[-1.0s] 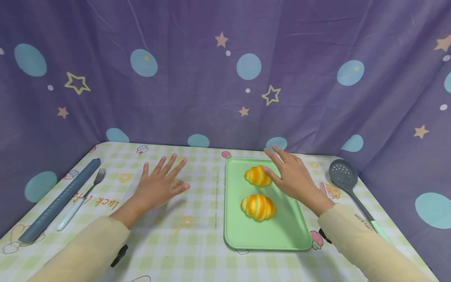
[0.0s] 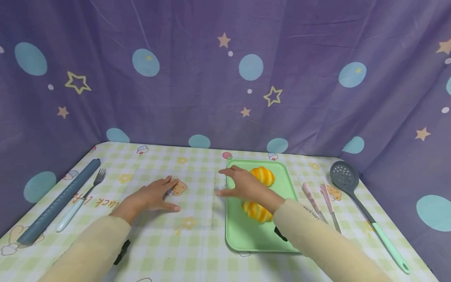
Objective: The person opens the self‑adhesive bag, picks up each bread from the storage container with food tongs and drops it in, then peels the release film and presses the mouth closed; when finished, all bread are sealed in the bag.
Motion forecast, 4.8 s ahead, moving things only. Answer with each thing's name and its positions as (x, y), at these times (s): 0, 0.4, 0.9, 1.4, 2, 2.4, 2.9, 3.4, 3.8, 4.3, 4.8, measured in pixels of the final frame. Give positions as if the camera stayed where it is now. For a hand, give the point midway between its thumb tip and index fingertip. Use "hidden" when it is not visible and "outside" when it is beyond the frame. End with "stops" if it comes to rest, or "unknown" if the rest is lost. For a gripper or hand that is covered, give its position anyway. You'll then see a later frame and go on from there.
left hand: (174, 195) (169, 195) (168, 195) (168, 195) (168, 194) (168, 195) (178, 194) (180, 195) (179, 193) (180, 191) (180, 188)
right hand: (213, 183) (205, 188) (202, 193) (203, 202) stops

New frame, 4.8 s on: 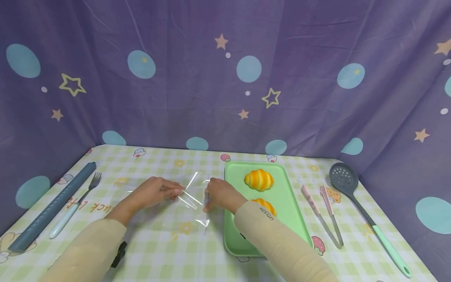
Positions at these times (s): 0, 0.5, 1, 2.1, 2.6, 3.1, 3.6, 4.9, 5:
left hand: (178, 191) (174, 189) (171, 185) (167, 181) (168, 184) (170, 186) stops
right hand: (201, 206) (202, 206) (201, 206) (201, 207) (202, 207) (205, 190) (230, 172) (313, 189) (316, 191)

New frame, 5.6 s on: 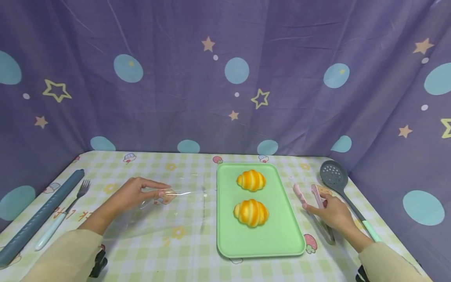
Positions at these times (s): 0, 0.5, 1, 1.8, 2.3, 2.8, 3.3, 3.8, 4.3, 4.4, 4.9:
pink food tongs: (315, 210) (314, 210) (314, 209) (313, 186) (303, 182) (290, 195) (280, 204) (278, 205) stops
right hand: (308, 200) (308, 204) (306, 202) (305, 191) (297, 184) (283, 196) (274, 206) (272, 207) (275, 209) stops

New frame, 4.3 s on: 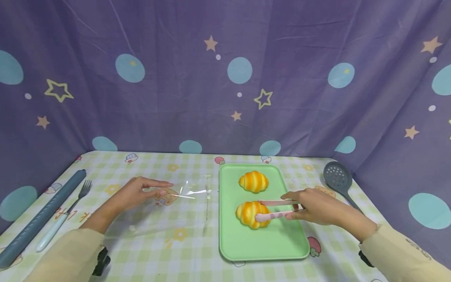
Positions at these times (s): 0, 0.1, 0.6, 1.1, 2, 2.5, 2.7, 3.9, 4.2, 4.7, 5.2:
pink food tongs: (282, 209) (282, 209) (282, 210) (268, 199) (225, 194) (211, 193) (203, 193) (183, 199) (193, 195) (214, 192) (240, 186)
orange striped croissant bread: (253, 215) (253, 215) (253, 213) (238, 202) (197, 200) (181, 201) (173, 202) (154, 215) stops
right hand: (278, 211) (280, 213) (279, 211) (265, 200) (223, 195) (208, 194) (200, 193) (181, 200) (193, 195) (213, 193) (240, 186)

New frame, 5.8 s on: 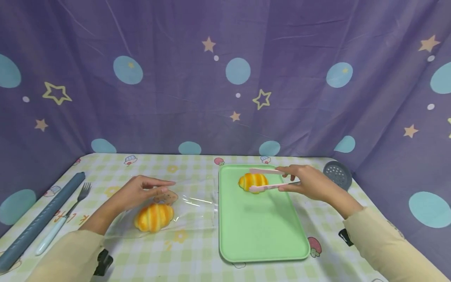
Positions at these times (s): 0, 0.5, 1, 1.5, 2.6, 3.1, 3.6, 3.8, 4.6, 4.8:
pink food tongs: (276, 179) (287, 177) (284, 178) (281, 179) (281, 183) (275, 189) (254, 196) (245, 198) (215, 192) (210, 192)
orange striped croissant bread: (253, 183) (253, 183) (253, 183) (253, 182) (251, 184) (242, 188) (220, 195) (211, 198) (182, 195) (178, 195)
right hand: (272, 180) (281, 178) (278, 179) (276, 180) (277, 184) (272, 190) (252, 197) (243, 199) (212, 193) (208, 193)

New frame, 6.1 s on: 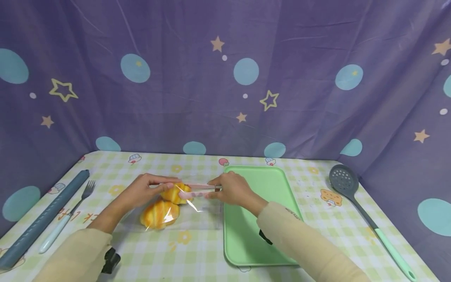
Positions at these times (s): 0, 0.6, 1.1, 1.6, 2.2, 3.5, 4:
pink food tongs: (205, 191) (205, 190) (215, 191) (234, 186) (271, 177) (330, 205) (326, 213)
right hand: (201, 191) (202, 191) (214, 192) (233, 187) (271, 180) (322, 205) (319, 215)

